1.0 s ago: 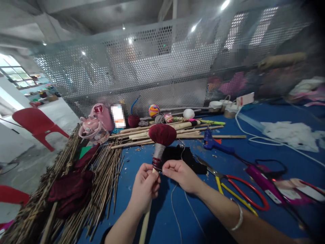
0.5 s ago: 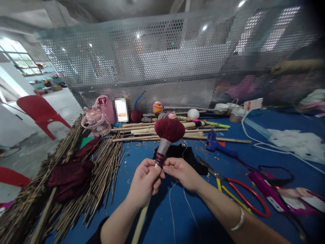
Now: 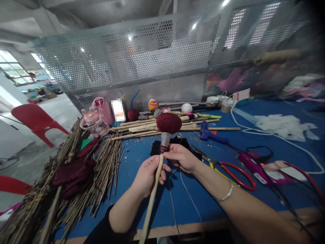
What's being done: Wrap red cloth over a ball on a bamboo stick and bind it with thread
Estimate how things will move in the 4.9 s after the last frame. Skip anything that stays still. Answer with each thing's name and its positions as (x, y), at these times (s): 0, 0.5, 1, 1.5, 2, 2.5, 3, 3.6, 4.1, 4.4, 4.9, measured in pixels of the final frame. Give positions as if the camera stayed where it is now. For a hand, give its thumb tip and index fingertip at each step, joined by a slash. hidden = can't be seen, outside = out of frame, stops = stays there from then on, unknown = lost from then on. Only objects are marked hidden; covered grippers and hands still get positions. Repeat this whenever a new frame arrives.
bamboo stick with red cloth-wrapped ball: (164, 148) (157, 148) (161, 148) (162, 149) (154, 146) (163, 149) (157, 149) (158, 150) (159, 149) (156, 149) (154, 148)
thin pale thread: (170, 180) (172, 181) (173, 181) (171, 182) (178, 178) (178, 179) (176, 183) (176, 184) (177, 183) (176, 183) (173, 183)
left hand: (161, 156)/(163, 160) (161, 157)/(155, 155) (162, 157)/(159, 158) (165, 160)/(158, 157) (157, 153)/(153, 154) (161, 156)/(164, 160) (161, 158)/(154, 154) (160, 156)/(157, 154) (162, 160)/(157, 156) (159, 160)/(156, 156) (157, 158)/(153, 154)

